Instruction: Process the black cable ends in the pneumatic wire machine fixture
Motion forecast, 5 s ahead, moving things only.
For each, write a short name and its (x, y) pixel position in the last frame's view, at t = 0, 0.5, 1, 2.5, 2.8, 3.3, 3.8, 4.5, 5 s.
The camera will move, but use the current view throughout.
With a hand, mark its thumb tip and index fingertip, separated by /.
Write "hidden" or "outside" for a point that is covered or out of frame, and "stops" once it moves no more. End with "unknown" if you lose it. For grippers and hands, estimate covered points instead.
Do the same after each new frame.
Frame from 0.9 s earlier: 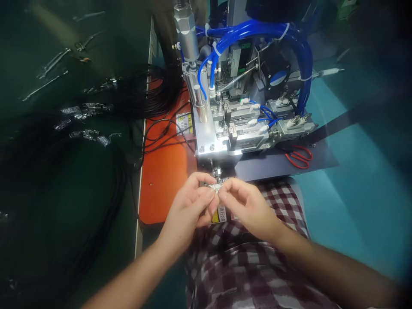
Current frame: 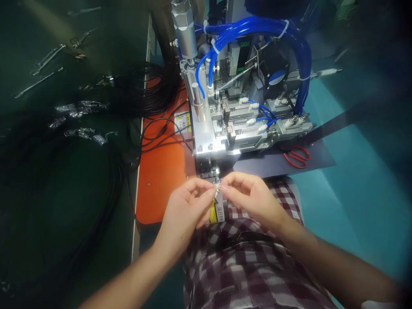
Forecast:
right hand: (218, 189)/(221, 193) (218, 189)/(222, 195) (220, 189)/(224, 194) (217, 193)/(220, 192) (218, 189)/(220, 189) (222, 188)/(220, 192) (225, 182)/(223, 185) (215, 188)/(219, 193) (221, 190)/(223, 197)

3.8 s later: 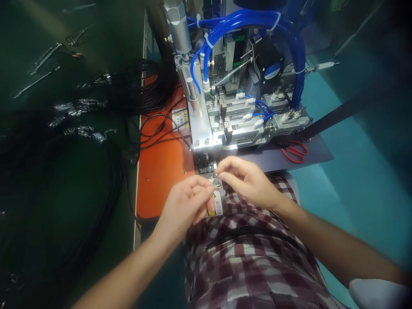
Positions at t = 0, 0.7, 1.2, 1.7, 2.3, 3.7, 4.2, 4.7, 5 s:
black cable with stripped end: (206, 187) (202, 183) (205, 184) (204, 184) (203, 181) (207, 168) stops
left hand: (216, 187)/(212, 194) (210, 182)/(208, 188) (211, 182)/(209, 189) (207, 180)/(205, 187) (209, 179)/(207, 188) (202, 172)/(213, 168) stops
right hand: (221, 176)/(220, 179) (212, 181)/(216, 187) (218, 183)/(220, 190) (212, 184)/(214, 190) (212, 178)/(213, 184) (217, 161)/(220, 169) stops

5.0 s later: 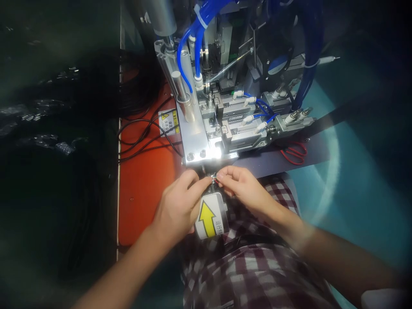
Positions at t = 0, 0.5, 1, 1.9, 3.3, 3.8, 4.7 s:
left hand: (200, 188)/(210, 179) (200, 188)/(210, 179) (200, 188)/(211, 180) (199, 188)/(211, 181) (196, 187)/(207, 182) (197, 186)/(209, 183) (187, 196)/(199, 184)
right hand: (216, 174)/(221, 184) (218, 176)/(219, 181) (217, 183)/(219, 189) (216, 174)/(217, 178) (214, 171)/(222, 186) (217, 171)/(223, 181) (216, 174)/(221, 182)

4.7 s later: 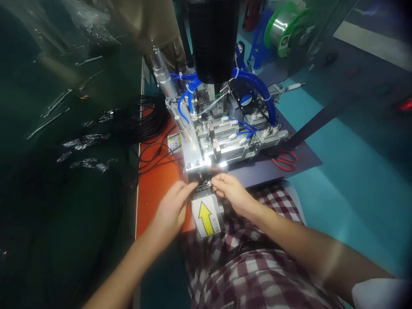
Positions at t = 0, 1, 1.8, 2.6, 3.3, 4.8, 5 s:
black cable with stripped end: (198, 185) (196, 188) (184, 195) (192, 193) (175, 201) (151, 188) (151, 188)
black cable with stripped end: hidden hidden hidden hidden hidden (82, 284) (98, 282)
left hand: (189, 198)/(199, 189) (191, 197)/(204, 187) (167, 200)/(177, 196) (198, 196)/(208, 186) (165, 207)/(170, 202) (85, 288)/(92, 287) (103, 285)/(110, 279)
right hand: (210, 179)/(216, 187) (209, 180)/(216, 187) (209, 181)/(218, 188) (211, 178)/(217, 186) (231, 185)/(237, 195) (215, 273)/(227, 282) (189, 298)/(196, 300)

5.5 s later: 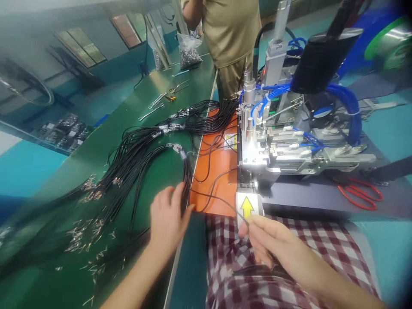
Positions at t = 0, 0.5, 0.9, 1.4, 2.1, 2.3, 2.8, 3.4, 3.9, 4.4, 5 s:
black cable with stripped end: (216, 198) (219, 190) (227, 193) (233, 223) (253, 198) (251, 189) (247, 188) (248, 190) stops
left hand: (191, 204)/(184, 188) (178, 172)/(174, 168) (193, 204)/(192, 193) (210, 208)/(214, 199) (256, 210)/(259, 193) (253, 191)/(255, 186) (253, 188)/(256, 187) (253, 188)/(254, 194) (254, 190)/(254, 193) (255, 191)/(253, 193) (256, 192)/(254, 194)
right hand: (248, 225)/(243, 241) (252, 228)/(240, 226) (273, 219)/(259, 213) (257, 235)/(247, 244) (267, 200)/(266, 207) (271, 194)/(267, 193) (259, 191)/(261, 197) (261, 192)/(262, 199) (258, 190)/(260, 196) (257, 192)/(260, 196) (258, 194)/(261, 197)

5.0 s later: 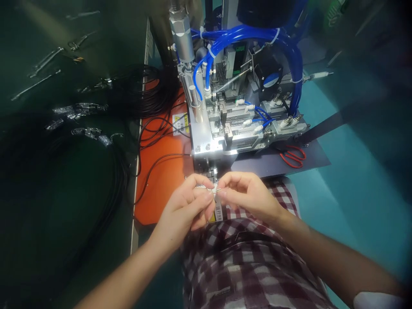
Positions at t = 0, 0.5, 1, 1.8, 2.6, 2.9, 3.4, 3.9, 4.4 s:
black cable with stripped end: (206, 191) (205, 190) (206, 181) (206, 184) (207, 183) (206, 183) (206, 185) (207, 180) (209, 173)
left hand: (213, 190)/(212, 191) (215, 192)/(211, 196) (209, 179)/(209, 188) (210, 182)/(209, 186) (213, 182)/(211, 190) (211, 182)/(208, 194) (213, 184)/(210, 192) (210, 182)/(213, 181) (206, 176)/(215, 174)
right hand: (215, 194)/(220, 194) (216, 189)/(214, 193) (219, 178)/(217, 178) (215, 184)/(218, 188) (213, 181)/(217, 186) (212, 182)/(216, 187) (214, 184)/(220, 191) (220, 173)/(226, 182) (219, 167)/(225, 175)

